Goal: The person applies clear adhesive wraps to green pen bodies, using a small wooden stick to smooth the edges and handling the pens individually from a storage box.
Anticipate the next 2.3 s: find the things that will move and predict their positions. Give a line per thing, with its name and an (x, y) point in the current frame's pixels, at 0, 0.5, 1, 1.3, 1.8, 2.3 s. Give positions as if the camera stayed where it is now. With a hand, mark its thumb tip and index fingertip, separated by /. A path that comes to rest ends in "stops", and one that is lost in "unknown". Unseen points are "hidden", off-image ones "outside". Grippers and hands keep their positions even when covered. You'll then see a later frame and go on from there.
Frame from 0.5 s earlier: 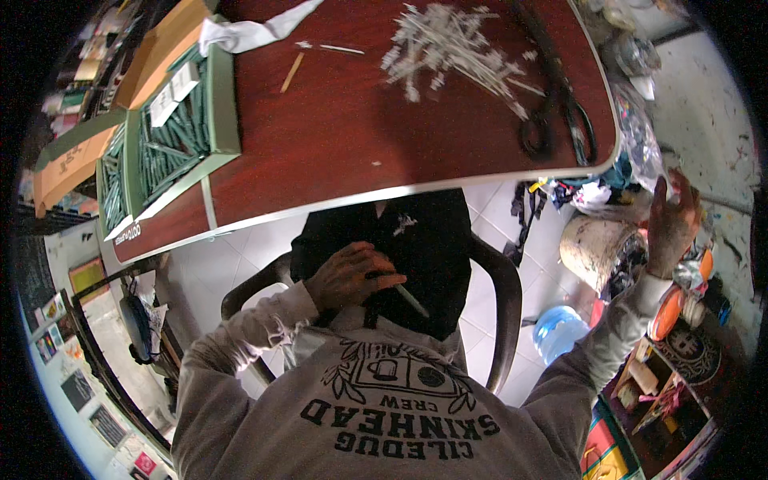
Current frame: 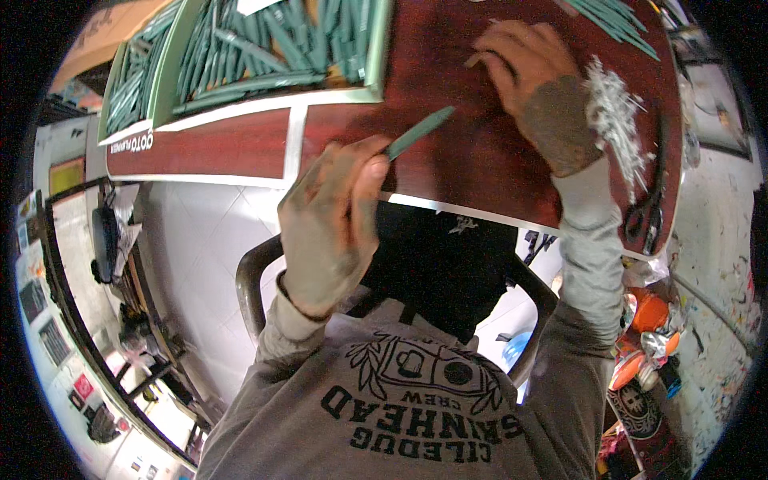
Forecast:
green pen body: (402, 143) (403, 142) (414, 151) stops
small wooden stick: (476, 58) (453, 119) (454, 138) (486, 160) (481, 176) (460, 182)
left hand: (382, 161)/(384, 141) (387, 153)/(381, 137) (389, 172)/(388, 150) (393, 174)/(393, 151) (405, 175)/(398, 149) (404, 173)/(399, 149)
right hand: (495, 55)/(486, 37) (468, 124)/(469, 105) (459, 142)/(457, 125) (469, 154)/(472, 140) (467, 170)/(483, 156) (447, 163)/(445, 149)

